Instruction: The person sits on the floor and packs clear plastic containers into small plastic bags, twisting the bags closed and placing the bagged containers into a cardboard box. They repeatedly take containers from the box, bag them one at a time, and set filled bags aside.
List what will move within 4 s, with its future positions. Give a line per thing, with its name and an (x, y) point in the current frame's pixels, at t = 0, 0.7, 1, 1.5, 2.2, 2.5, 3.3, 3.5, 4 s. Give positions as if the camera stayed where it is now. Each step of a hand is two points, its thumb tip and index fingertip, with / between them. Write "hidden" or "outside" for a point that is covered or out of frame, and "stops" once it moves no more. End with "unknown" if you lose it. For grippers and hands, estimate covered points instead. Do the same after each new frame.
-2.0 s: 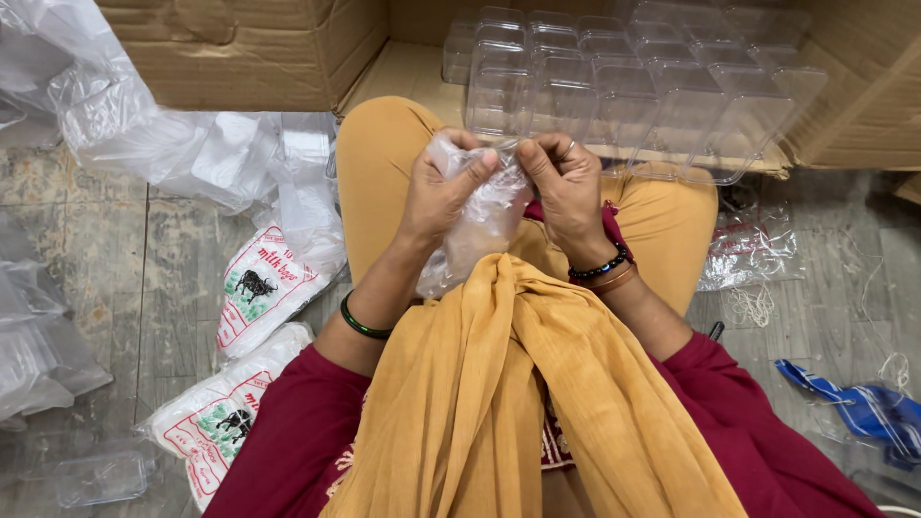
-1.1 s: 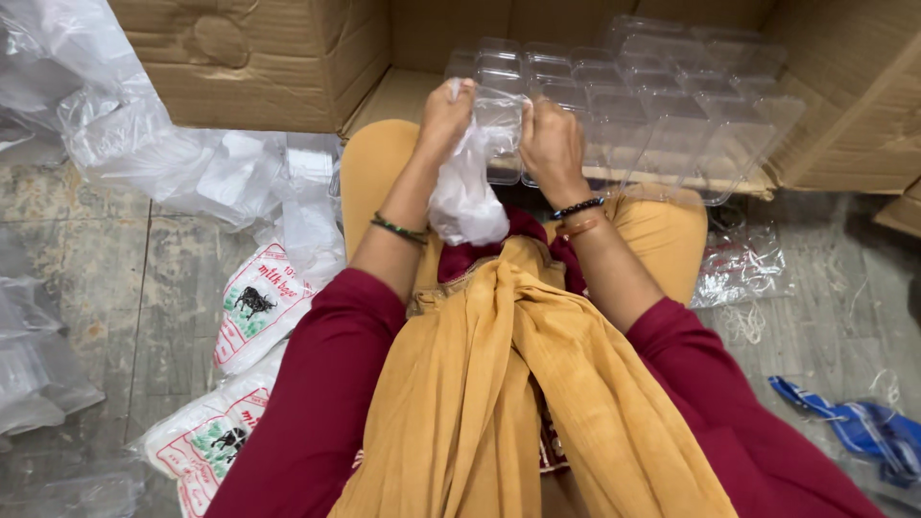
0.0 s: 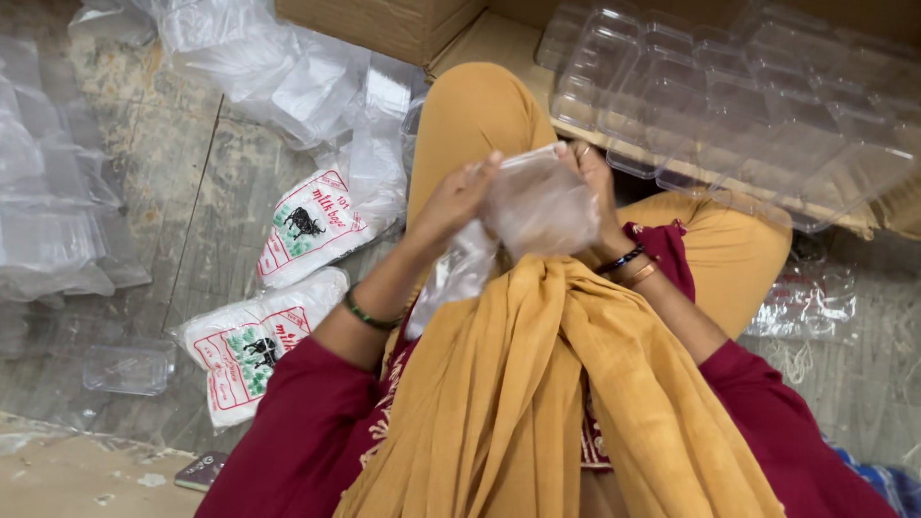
small bunch of thin plastic bags: (453, 273) (465, 192) (472, 145) (521, 184) (534, 209) (480, 196) (420, 250) (418, 270) (325, 272)
clear plastic container: (543, 204) (319, 64) stops
clear plastic container: hidden hidden (598, 76) (598, 76) (598, 76) (598, 76) (510, 163) (507, 194) (356, 167)
thin clear plastic bag: (540, 209) (313, 71) stops
thin clear plastic bag: hidden hidden hidden hidden (584, 176) (526, 218) (462, 162) (505, 199) (353, 178)
left hand: (493, 168)/(505, 174) (341, 66)/(291, 62) (413, 57)/(428, 19) (542, 114)/(529, 79) (569, 134)/(562, 160) (525, 148)/(538, 157) (461, 157)/(486, 173) (451, 155)/(462, 156) (313, 153)/(332, 151)
right hand: (541, 172)/(544, 180) (494, 142)/(502, 123) (472, 149)/(478, 98) (577, 113)/(574, 106) (610, 138)/(603, 144) (629, 185)/(629, 171) (562, 160)/(558, 172) (513, 161)/(510, 166) (442, 169)/(441, 148)

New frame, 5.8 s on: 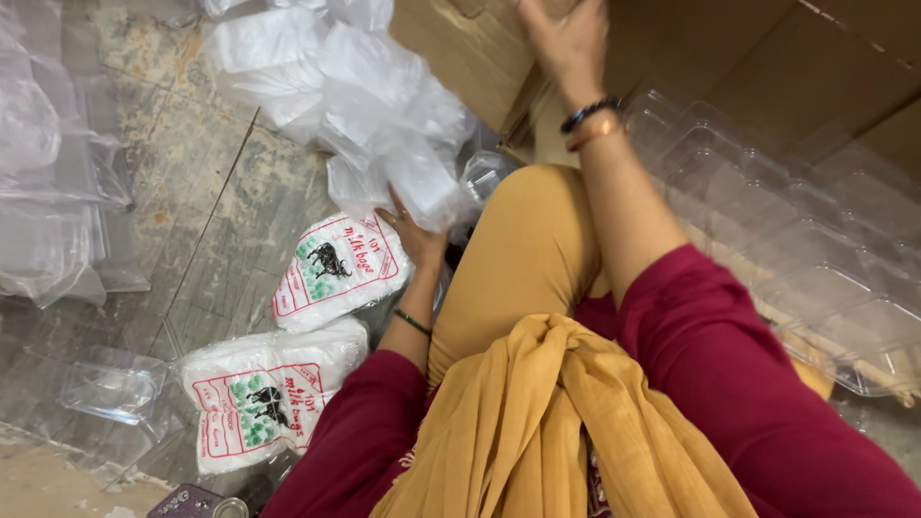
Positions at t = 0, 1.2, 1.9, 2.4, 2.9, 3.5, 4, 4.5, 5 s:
clear plastic container: (281, 58) (252, 71) (252, 71) (252, 71) (252, 71) (252, 71) (252, 71) (271, 55) (322, 10)
thin clear plastic bag: (281, 65) (248, 66) (248, 66) (248, 66) (248, 66) (248, 66) (248, 66) (268, 54) (321, 9)
pile of bagged containers: (367, 94) (354, 33) (336, 33) (322, 12) (306, 9) (303, 8) (310, 42) (320, 37) (359, 15)
bagged clear container: (424, 184) (429, 127) (429, 127) (429, 127) (394, 89) outside hidden hidden hidden
large cardboard box: hidden (659, 84) (663, 76) (662, 62) (654, 67) (661, 64) (668, 66) (683, 72) (688, 66)
left hand: (457, 203)/(380, 169) (494, 234)/(490, 241) (472, 102)/(417, 87) (441, 62)/(392, 68) (404, 169)/(325, 114) (441, 45)/(353, 6) (280, 146)/(195, 162) (298, 127)/(190, 62) (354, 53)/(239, 29)

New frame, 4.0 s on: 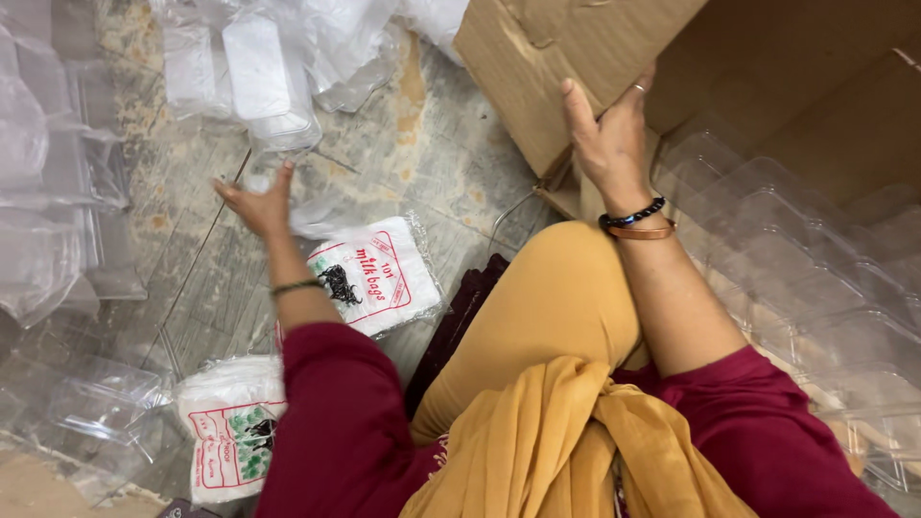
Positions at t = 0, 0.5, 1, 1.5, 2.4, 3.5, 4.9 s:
small bunch of thin plastic bags: hidden hidden hidden hidden (576, 307) (711, 438) (660, 412)
clear plastic container: (268, 79) (289, 63) (350, 13) outside hidden hidden hidden
thin clear plastic bag: (265, 72) (286, 58) (349, 10) outside hidden hidden hidden
pile of bagged containers: (331, 36) (343, 32) (387, 9) outside outside stops
large cardboard box: (727, 101) (746, 111) (754, 107) (750, 105) (705, 94) stops
left hand: (293, 150)/(200, 162) (313, 129)/(198, 51) (379, 50)/(254, 18) (379, 44)/outside (607, 219)/(629, 211) (814, 431)/(767, 408) (767, 402)/(751, 406)
right hand: (568, 87)/(650, 50) (573, 91)/(652, 63) (576, 93)/(646, 71) (562, 94)/(638, 61) (693, 288)/(703, 237) (836, 448)/(821, 429) (805, 442)/(787, 437)

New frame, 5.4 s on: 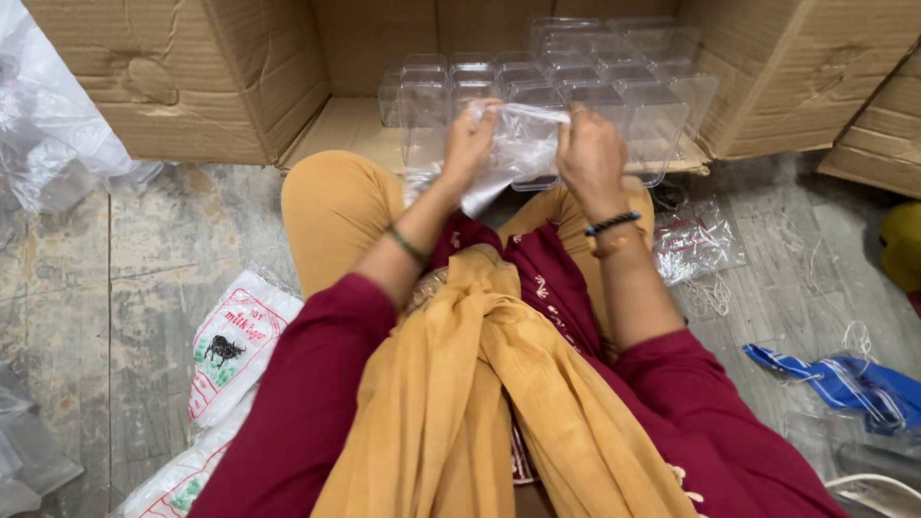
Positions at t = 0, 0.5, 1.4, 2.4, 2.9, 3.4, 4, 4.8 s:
small bunch of thin plastic bags: (453, 187) (427, 218) (354, 328) (207, 220) (377, 201) (425, 210) (454, 216) (478, 215)
clear plastic container: (527, 144) (495, 166) (444, 294) (174, 178) stops
thin clear plastic bag: (518, 148) (474, 176) (457, 311) (172, 184) stops
left hand: (501, 109)/(508, 105) (449, 157)/(469, 144) (380, 257)/(407, 269) (193, 186)/(203, 188) (313, 144)/(366, 140) (434, 172)/(438, 170) (461, 173)/(464, 190) (483, 178)/(489, 189)
right hand: (566, 124)/(570, 111) (533, 149)/(523, 155) (406, 213)/(417, 218) (419, 193)/(430, 191) (401, 229)/(407, 204) (468, 170)/(467, 155) (495, 171)/(494, 166) (510, 176)/(505, 190)

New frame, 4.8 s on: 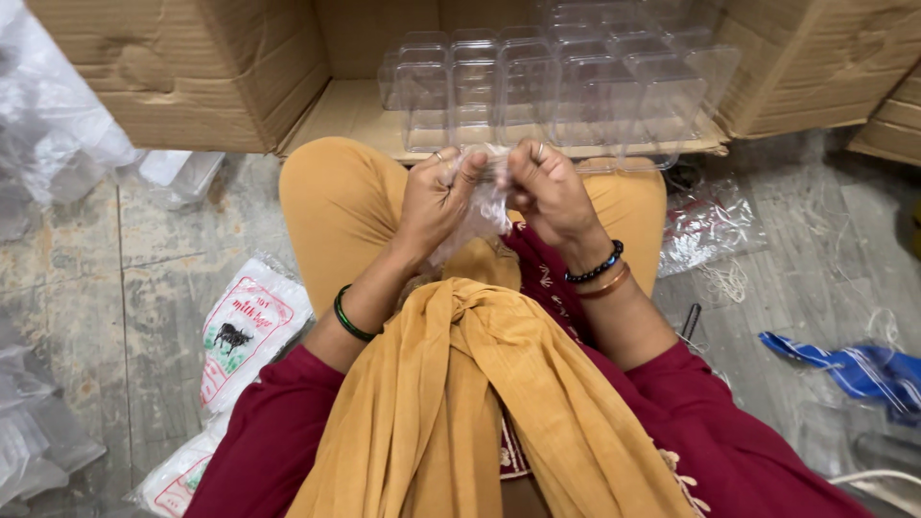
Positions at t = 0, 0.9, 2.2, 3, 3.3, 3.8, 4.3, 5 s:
printed pack of milk bags: (245, 334) (245, 334) (245, 334) (254, 311) (245, 317) (220, 234) (297, 228) (305, 231)
small bunch of thin plastic bags: (479, 201) (571, 165) (180, 171) hidden hidden hidden hidden hidden
clear plastic container: (578, 108) (582, 126) (184, 189) (202, 175) stops
left hand: (483, 163)/(490, 174) (552, 105)/(560, 105) (168, 216)/(224, 228) (254, 279)/(217, 280) (277, 316)/(260, 298) (166, 231)/(216, 195) (261, 227)/(286, 206) (273, 231)/(288, 202)
right hand: (513, 160)/(508, 175) (622, 115)/(621, 128) (625, 146)/(711, 85) (589, 156)/(647, 101) (581, 151)/(626, 102) (444, 166)/(447, 147) (375, 275)/(341, 233) (316, 184)/(307, 178)

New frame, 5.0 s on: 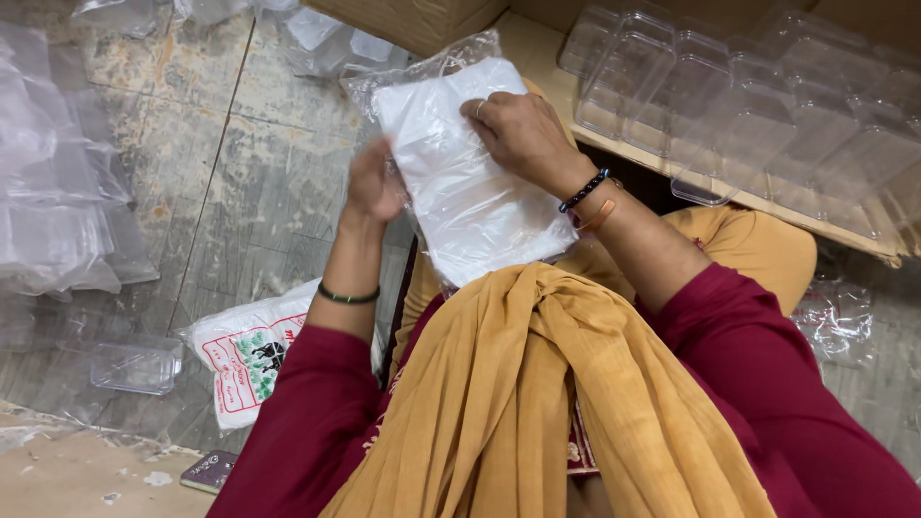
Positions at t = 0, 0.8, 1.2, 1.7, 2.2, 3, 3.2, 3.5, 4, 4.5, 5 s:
printed pack of milk bags: (463, 170) (476, 169) (479, 171) (486, 176) (509, 228) (337, 232) stops
bunch of white plastic bags: hidden hidden hidden hidden (548, 112) (613, 163) (609, 176) (611, 92) (563, 138) (660, 117) (597, 139)
left hand: (405, 149)/(428, 125) (398, 93)/(438, 84) (400, 93)/(442, 86) (420, 104)/(441, 97) (489, 206)/(489, 177) (522, 157)/(525, 101) (624, 135)/(633, 115) (621, 93)/(630, 87) (541, 17)/(561, 1) outside (591, 32)/(613, 73)
right hand: (472, 121)/(464, 111) (459, 99)/(465, 82) (472, 96)/(483, 92) (501, 105)/(511, 96) (624, 28)/(628, 30) (686, 47)/(685, 35) (660, 64)/(661, 54) (614, 170)/(623, 122) (578, 194)/(573, 219) (670, 224)/(645, 255) (626, 206)/(612, 243)

